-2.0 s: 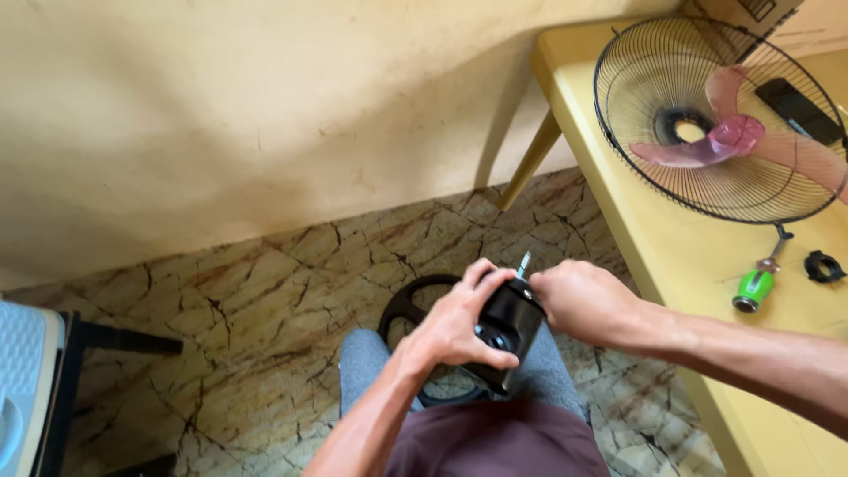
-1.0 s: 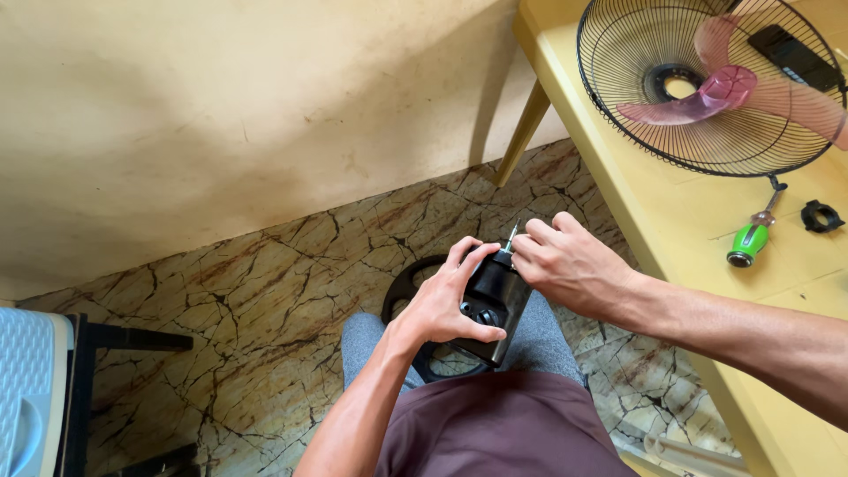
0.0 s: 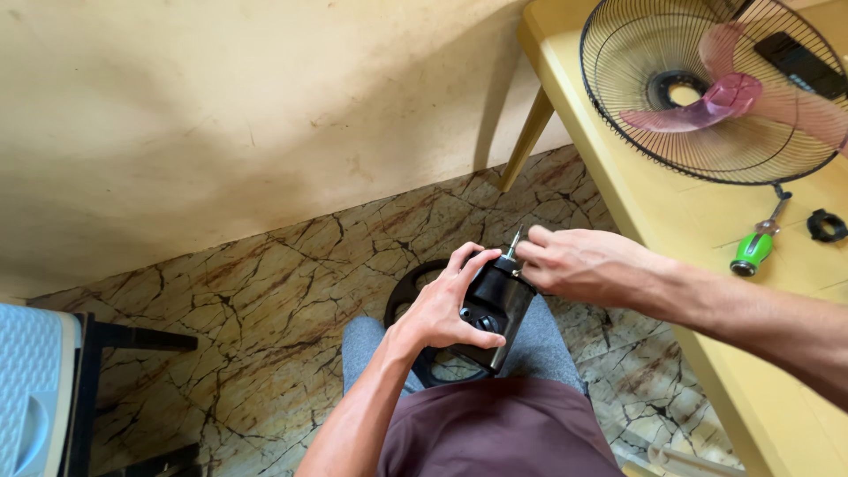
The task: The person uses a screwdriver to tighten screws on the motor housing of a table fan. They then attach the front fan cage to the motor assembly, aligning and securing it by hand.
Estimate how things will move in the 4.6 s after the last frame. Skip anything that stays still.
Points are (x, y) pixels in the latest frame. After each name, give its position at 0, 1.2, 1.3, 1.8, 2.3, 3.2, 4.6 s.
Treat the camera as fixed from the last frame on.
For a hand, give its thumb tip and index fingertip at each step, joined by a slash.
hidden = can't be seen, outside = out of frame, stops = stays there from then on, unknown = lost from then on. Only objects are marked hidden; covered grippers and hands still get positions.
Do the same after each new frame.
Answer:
right hand: (559, 277)/(550, 267) (538, 265)/(545, 265) (533, 266)/(545, 266) (565, 266)/(546, 255) (527, 267)/(547, 256) (555, 265)/(540, 253) (544, 280)/(534, 264)

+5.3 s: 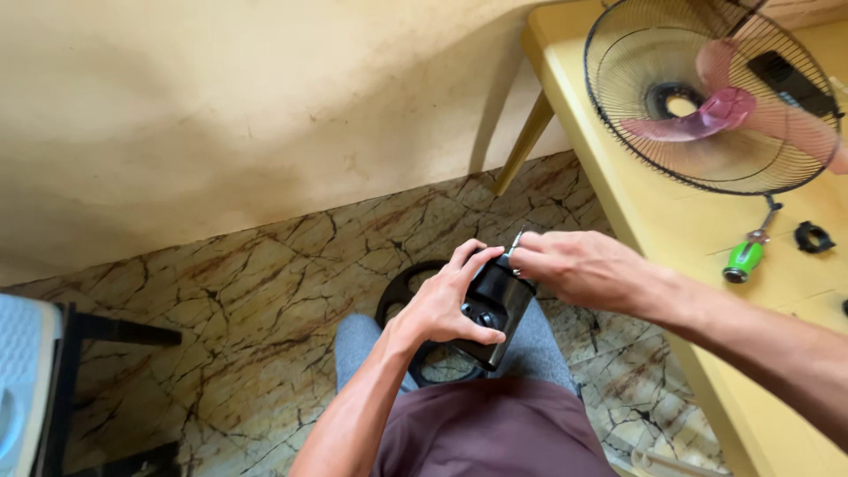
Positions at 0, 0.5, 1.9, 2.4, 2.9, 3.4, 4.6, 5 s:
left hand: (498, 339)/(502, 248) (495, 338)/(498, 247) (496, 337)/(498, 249) (496, 339)/(499, 249) (498, 338)/(502, 250) (499, 334)/(500, 246) (496, 341)/(469, 244) (479, 281)/(452, 254)
right hand: (536, 271)/(522, 258) (537, 271)/(549, 257) (538, 271)/(563, 255) (539, 270)/(570, 262) (537, 271)/(567, 255) (534, 263)/(566, 257) (538, 268)/(562, 263) (541, 267)/(566, 265)

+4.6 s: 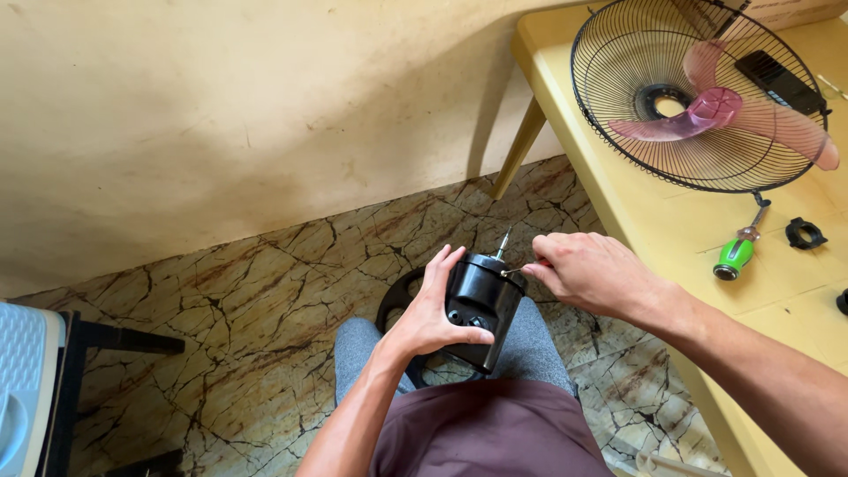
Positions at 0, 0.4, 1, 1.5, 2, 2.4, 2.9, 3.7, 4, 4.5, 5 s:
small red-handled screwdriver: (531, 266) (536, 264) (546, 271) (541, 268) (534, 267) (527, 265) (514, 267) (522, 256) (518, 259) stops
left hand: (488, 344)/(460, 249) (471, 286)/(446, 259) (485, 291)/(452, 249) (496, 293)/(456, 248) (498, 295)/(460, 240) stops
right hand: (526, 271)/(550, 265) (529, 270)/(554, 266) (543, 278)/(554, 270) (543, 276)/(543, 263) (541, 278)/(537, 267) (543, 269)/(532, 265) (517, 273)/(538, 259) (555, 261)/(540, 249) (504, 261)/(532, 251) (520, 268)/(545, 256) (527, 276)/(532, 264)

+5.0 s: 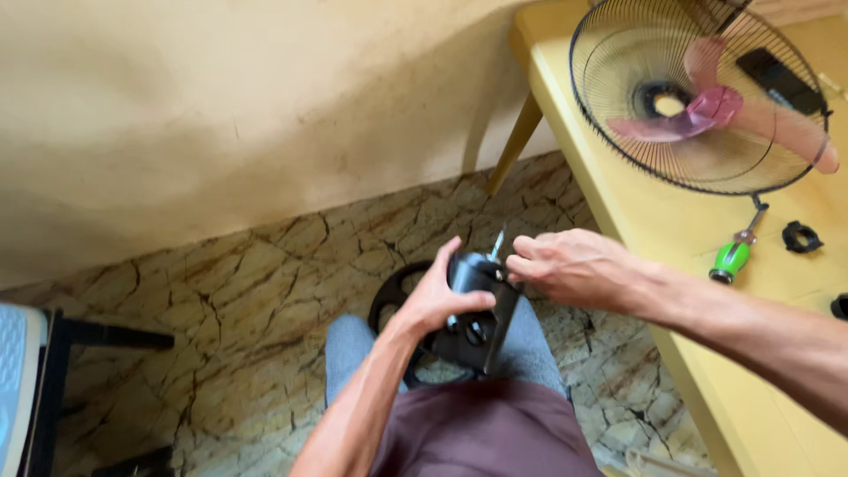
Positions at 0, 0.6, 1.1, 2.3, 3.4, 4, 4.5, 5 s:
small red-handled screwdriver: (514, 266) (516, 264) (533, 269) (514, 263) (528, 283) (524, 296) (520, 298) (513, 303)
left hand: (491, 303)/(458, 239) (491, 303)/(455, 241) (492, 299)/(456, 244) (478, 266)/(459, 256) (489, 297)/(457, 261) (487, 299)/(451, 258) (495, 320)/(450, 256) (495, 329)/(449, 250)
right hand: (528, 282)/(533, 269) (553, 275)/(533, 266) (532, 283)/(545, 269) (511, 275)/(513, 260) (515, 287)/(515, 268) (526, 308)/(525, 293) (527, 307)/(524, 296) (535, 311)/(522, 300)

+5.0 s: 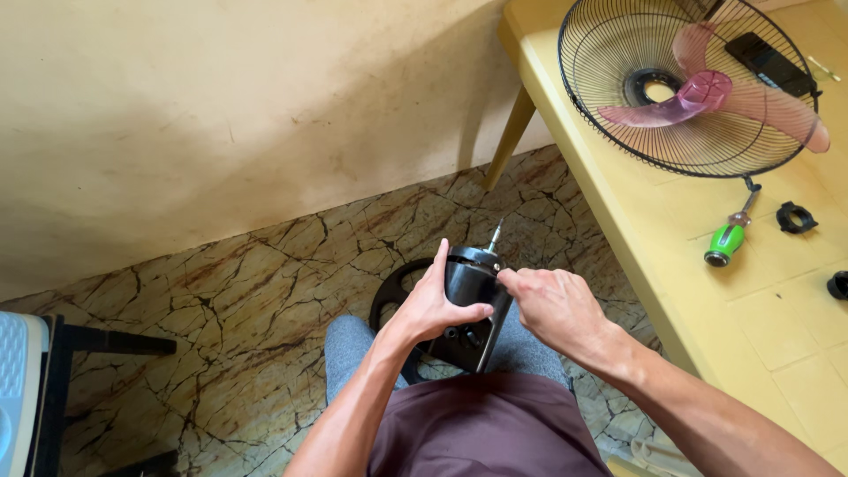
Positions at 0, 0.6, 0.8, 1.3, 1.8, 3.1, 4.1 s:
right hand: (527, 294)/(514, 285) (517, 300)/(506, 286) (505, 299)/(491, 287) (511, 300)/(505, 282) (503, 309)/(506, 295) (515, 278)/(513, 276) (519, 275)/(507, 267)

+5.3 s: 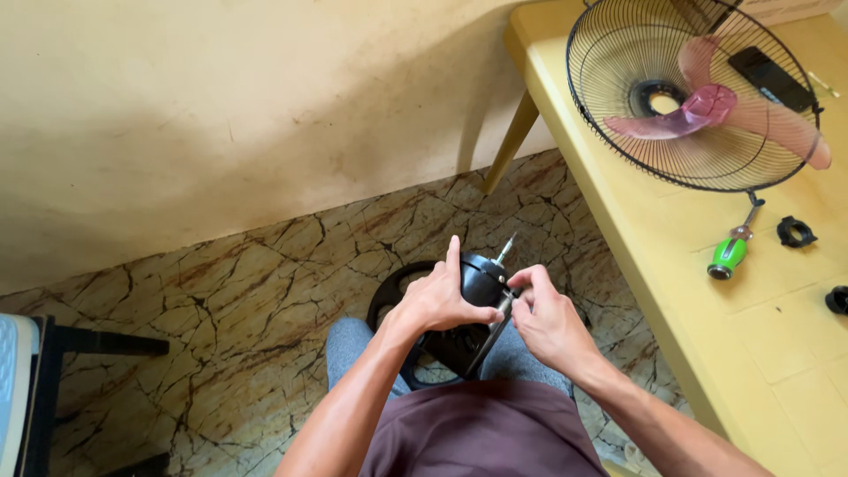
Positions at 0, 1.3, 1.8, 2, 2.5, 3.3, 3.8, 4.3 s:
left hand: (498, 322)/(447, 233) (489, 330)/(463, 243) (483, 328)/(462, 242) (483, 327)/(461, 241) (488, 324)/(453, 237) (478, 331)/(463, 234) stops
right hand: (520, 300)/(517, 284) (529, 295)/(512, 288) (522, 289)/(506, 282) (522, 289)/(505, 282) (517, 306)/(510, 282) (523, 293)/(518, 288) (512, 299)/(517, 293) (512, 306)/(515, 303)

